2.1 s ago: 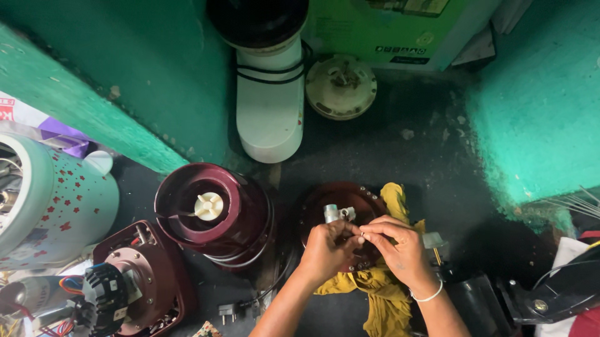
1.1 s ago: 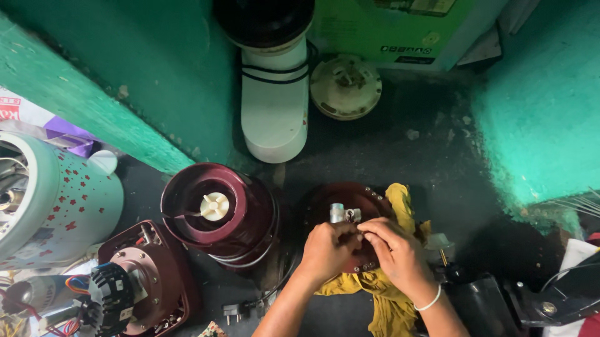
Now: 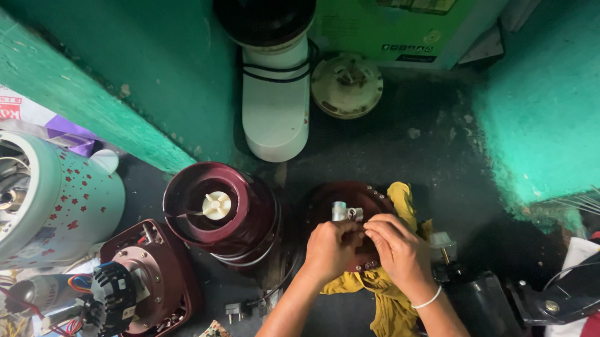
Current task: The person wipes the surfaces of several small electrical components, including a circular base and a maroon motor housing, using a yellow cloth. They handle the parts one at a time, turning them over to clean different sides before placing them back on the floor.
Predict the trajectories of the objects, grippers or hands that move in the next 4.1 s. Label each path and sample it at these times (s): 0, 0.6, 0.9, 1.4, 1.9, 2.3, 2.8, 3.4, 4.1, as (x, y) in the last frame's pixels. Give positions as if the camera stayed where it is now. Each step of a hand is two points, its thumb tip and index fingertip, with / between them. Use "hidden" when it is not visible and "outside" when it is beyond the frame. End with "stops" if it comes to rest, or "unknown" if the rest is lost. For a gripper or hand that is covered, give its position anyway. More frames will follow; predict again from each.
left hand: (359, 238)/(361, 231) (365, 243)/(365, 234) (344, 233)/(347, 222) (334, 254)/(340, 246) (351, 256)/(352, 242) (355, 235)/(356, 227) (357, 235)/(360, 227) (362, 248)/(364, 244) (363, 236)/(361, 231)
right hand: (370, 231)/(370, 225) (378, 229)/(372, 232) (374, 242)/(372, 239) (360, 247)/(365, 242) (360, 239)/(361, 229) (371, 233)/(371, 233) (369, 229)/(369, 217) (377, 229)/(379, 218) (376, 228)/(381, 219)

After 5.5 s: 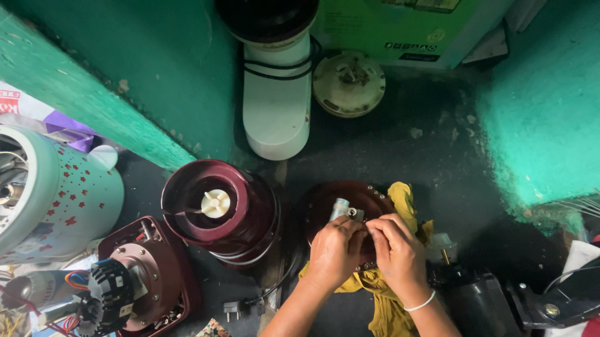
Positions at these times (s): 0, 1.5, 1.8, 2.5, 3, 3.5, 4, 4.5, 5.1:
yellow cloth: (384, 294) (384, 294) (384, 294) (384, 294) (384, 294) (384, 294) (384, 294) (389, 286) (406, 236)
left hand: (362, 235)/(363, 229) (360, 239)/(364, 228) (360, 249)/(367, 233) (332, 219)/(328, 199) (331, 220)/(330, 202) (333, 225)/(327, 207) (371, 243)/(348, 193) (356, 236)/(350, 203) (351, 226)/(344, 204)
right hand: (374, 229)/(372, 224) (376, 234)/(375, 231) (376, 231)/(375, 227) (379, 225)/(376, 231) (381, 231)/(378, 224) (398, 218)/(405, 205) (395, 216)/(409, 192) (403, 208)/(405, 205) (466, 209)/(463, 208)

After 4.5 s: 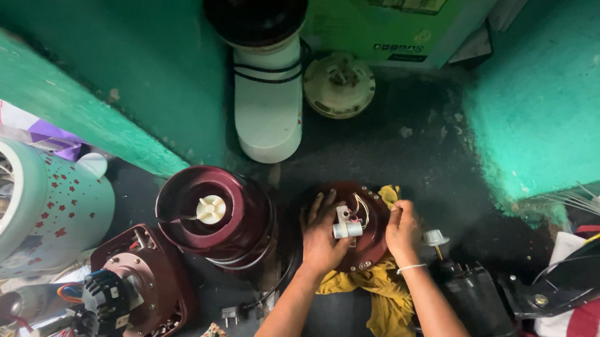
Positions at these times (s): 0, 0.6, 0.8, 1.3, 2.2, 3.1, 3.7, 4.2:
round maroon fan motor housing: (346, 227) (343, 221) (329, 211) (330, 206) (330, 205) (334, 203) (335, 202) (341, 205)
yellow cloth: (384, 286) (404, 240) (378, 260) (392, 228) (378, 244) (391, 248) (362, 276) (374, 276)
left hand: (350, 237)/(343, 204) (345, 226)/(337, 205) (337, 219)/(321, 195) (352, 218)/(326, 192) (352, 216)/(326, 191) (348, 232)/(324, 189) (350, 238)/(330, 195) (322, 209)/(308, 178)
right hand: (395, 206)/(397, 203) (457, 206)/(454, 205) (373, 207)/(376, 187) (365, 233)/(357, 214) (359, 260)/(355, 246) (367, 254)/(362, 231) (366, 230)/(370, 209) (385, 225)/(393, 209)

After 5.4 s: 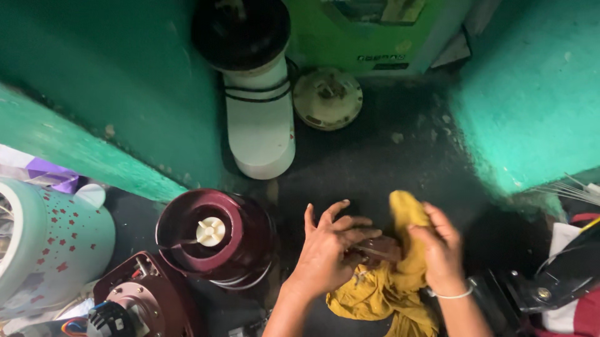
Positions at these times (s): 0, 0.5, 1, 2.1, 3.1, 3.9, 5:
round maroon fan motor housing: (371, 250) (327, 217) (354, 218) (385, 244) (359, 255) hidden (348, 222)
yellow cloth: (394, 281) (373, 271) (367, 288) (397, 287) (379, 248) (389, 243) (368, 299)
left hand: (359, 261)/(376, 233) (309, 207)/(308, 196) (342, 219)/(328, 194) (378, 279)/(382, 225) (373, 271)/(365, 239) (368, 258)/(362, 239) (364, 254)/(361, 217)
right hand: (415, 227)/(419, 205) (327, 278)/(323, 247) (383, 216)/(386, 200) (419, 215)/(408, 207) (383, 247)/(380, 231) (364, 251)/(358, 234) (403, 223)/(369, 222)

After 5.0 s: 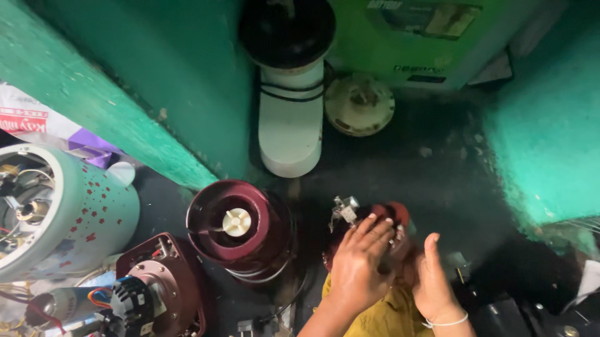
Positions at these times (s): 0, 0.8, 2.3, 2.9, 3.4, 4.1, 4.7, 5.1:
round maroon fan motor housing: (375, 234) (367, 198) (370, 179) stops
yellow cloth: (386, 314) (386, 314) (386, 314) (386, 314) (386, 314) (386, 314) (385, 328) (500, 265)
black fan motor with long stand: (534, 323) (534, 323) outside outside outside (348, 185) (287, 192) (279, 182)
left hand: (389, 269)/(390, 231) (386, 255)/(392, 228) (387, 259)/(389, 232) (389, 268)/(395, 241) (402, 272)/(406, 239) (360, 255)/(332, 200) (290, 226)/(285, 198) (285, 222)/(279, 198)
right hand: (431, 242)/(393, 237) (405, 216)/(378, 218) (555, 298)/outside (571, 299)/(585, 293) (517, 295)/outside (311, 259)/(371, 224) outside/(385, 313) (542, 261)/(547, 230)

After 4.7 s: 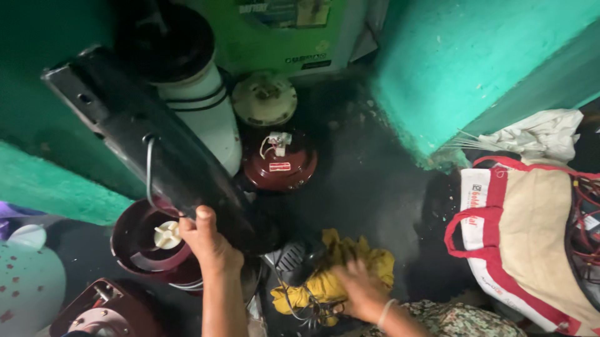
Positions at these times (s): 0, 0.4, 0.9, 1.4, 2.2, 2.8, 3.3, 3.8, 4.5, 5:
yellow cloth: (337, 276) (396, 187) (361, 111) (363, 106) (370, 264) (412, 198) (359, 261) (403, 188) (384, 232) (388, 200)
black fan motor with long stand: (192, 183) (188, 180) (143, 220) (158, 186) (186, 176) (186, 178) (185, 177) (185, 178) (188, 168) (184, 171)
left hand: (204, 211)/(199, 192) (203, 211)/(198, 195) (216, 200)/(179, 198) (225, 204)/(158, 184) (239, 211)/(222, 167) (259, 199)/(258, 190) (276, 201)/(274, 188) (280, 198)/(278, 186) (276, 193)/(273, 181) (270, 196)/(267, 184)
right hand: (340, 302)/(335, 265) (420, 173)/(418, 148) (318, 101)/(331, 93) (375, 119)/(370, 106) (398, 237)/(387, 230) (432, 177)/(443, 149) (378, 277)/(370, 257) (419, 187)/(418, 153) (405, 242)/(406, 230) (425, 184)/(432, 162)

